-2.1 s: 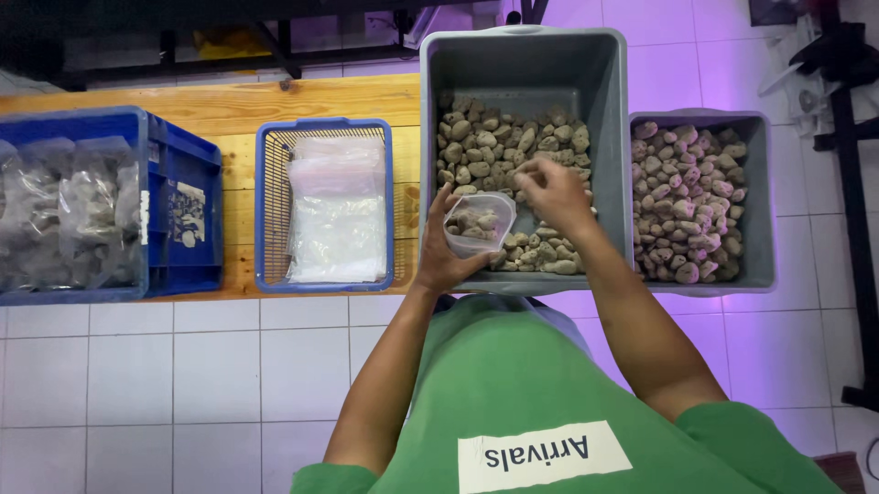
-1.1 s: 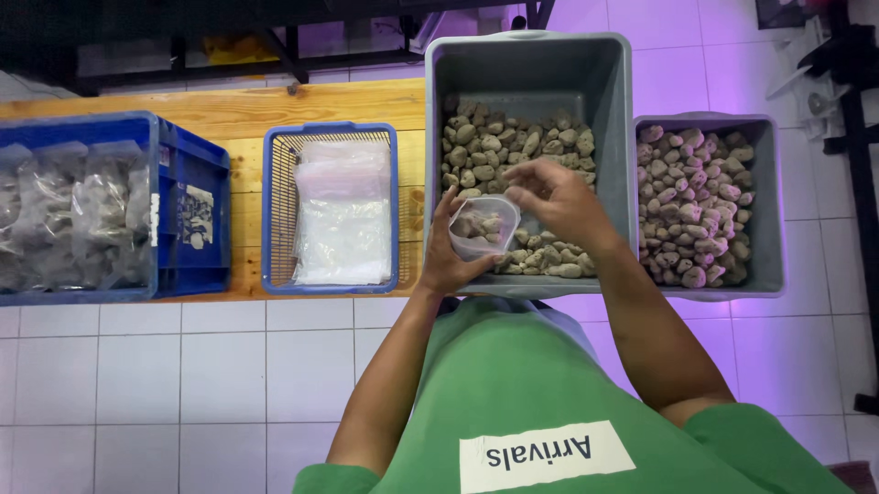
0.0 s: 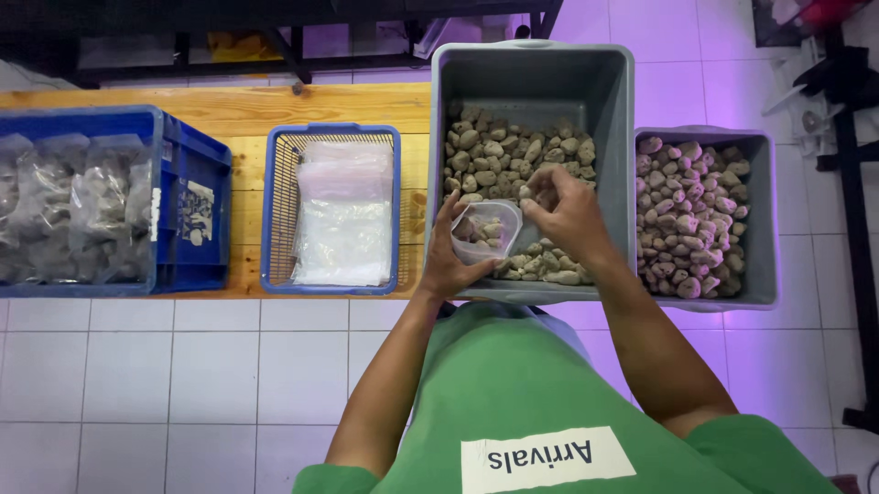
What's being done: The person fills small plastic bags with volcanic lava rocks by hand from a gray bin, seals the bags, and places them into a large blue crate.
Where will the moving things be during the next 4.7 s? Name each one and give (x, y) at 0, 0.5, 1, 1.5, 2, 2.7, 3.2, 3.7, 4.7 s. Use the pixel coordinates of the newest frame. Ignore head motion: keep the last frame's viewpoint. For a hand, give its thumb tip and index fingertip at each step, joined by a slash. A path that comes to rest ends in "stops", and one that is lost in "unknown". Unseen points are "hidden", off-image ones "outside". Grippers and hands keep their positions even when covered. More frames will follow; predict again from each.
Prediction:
clear zip bag of lava rocks: (485, 232) (481, 234) (507, 234) (535, 232) (540, 223) (533, 222) (527, 224) (531, 230) (536, 231)
small lava rock: hidden hidden hidden hidden hidden hidden hidden (599, 188) (543, 225)
left hand: (500, 264)/(454, 193) (478, 222)/(483, 183) (472, 233)/(454, 230) (504, 223)/(498, 225) (547, 260)/(526, 183) (545, 255)/(531, 193) (535, 256)/(516, 192) (537, 261)/(521, 199) (527, 222)/(521, 224)
right hand: (527, 200)/(529, 186) (482, 259)/(485, 253) (550, 237)/(560, 238) (575, 219)/(584, 227) (576, 223)/(579, 220) (559, 202)/(552, 197) (563, 249)/(559, 246) (591, 204)/(605, 176) (551, 254)/(559, 254)

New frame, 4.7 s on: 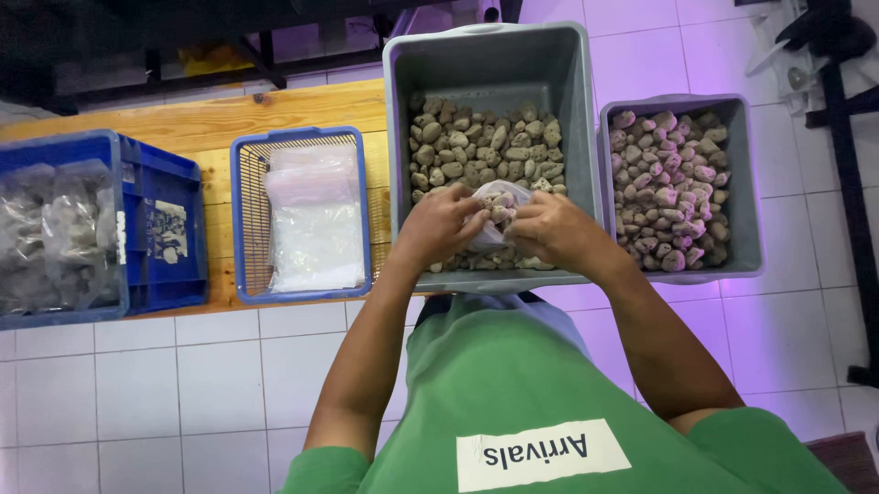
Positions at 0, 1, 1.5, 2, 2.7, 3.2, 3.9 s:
clear zip bag of lava rocks: (497, 220) (479, 217) (473, 231) (473, 242) (475, 234) stops
small lava rock: (503, 213) (521, 170) hidden hidden hidden hidden hidden
left hand: (486, 212)/(482, 214) (451, 222)/(461, 200) (444, 229)/(454, 216) (458, 266)/(439, 202) (473, 235)/(465, 214) (442, 215)/(437, 223) (447, 216)/(440, 229)
right hand: (514, 241)/(522, 241) (514, 178)/(523, 159) (502, 232)/(515, 224) (513, 231)/(519, 228) (479, 226)/(479, 208) (505, 193)/(506, 191) (504, 204)/(509, 202)

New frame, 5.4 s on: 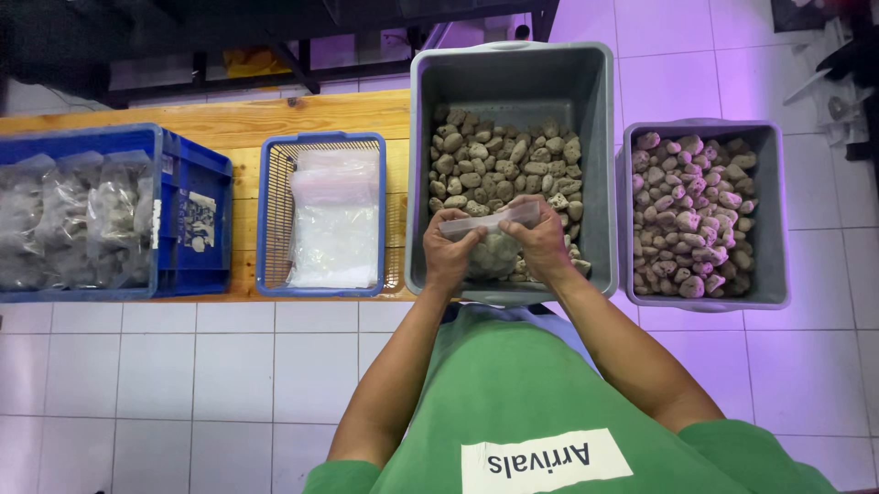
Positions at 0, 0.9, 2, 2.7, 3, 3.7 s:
clear zip bag of lava rocks: (492, 243) (497, 245) (470, 215) (388, 214) (353, 219) (220, 244)
left hand: (485, 227)/(468, 217) (477, 227)/(472, 205) (458, 210)/(452, 188) (378, 218)/(380, 198) (345, 218)/(346, 198) (211, 244)/(218, 223)
right hand: (499, 224)/(513, 203) (516, 219)/(505, 193) (477, 236)/(477, 208) (402, 270)/(402, 234) (368, 272)/(369, 234) (220, 287)/(233, 262)

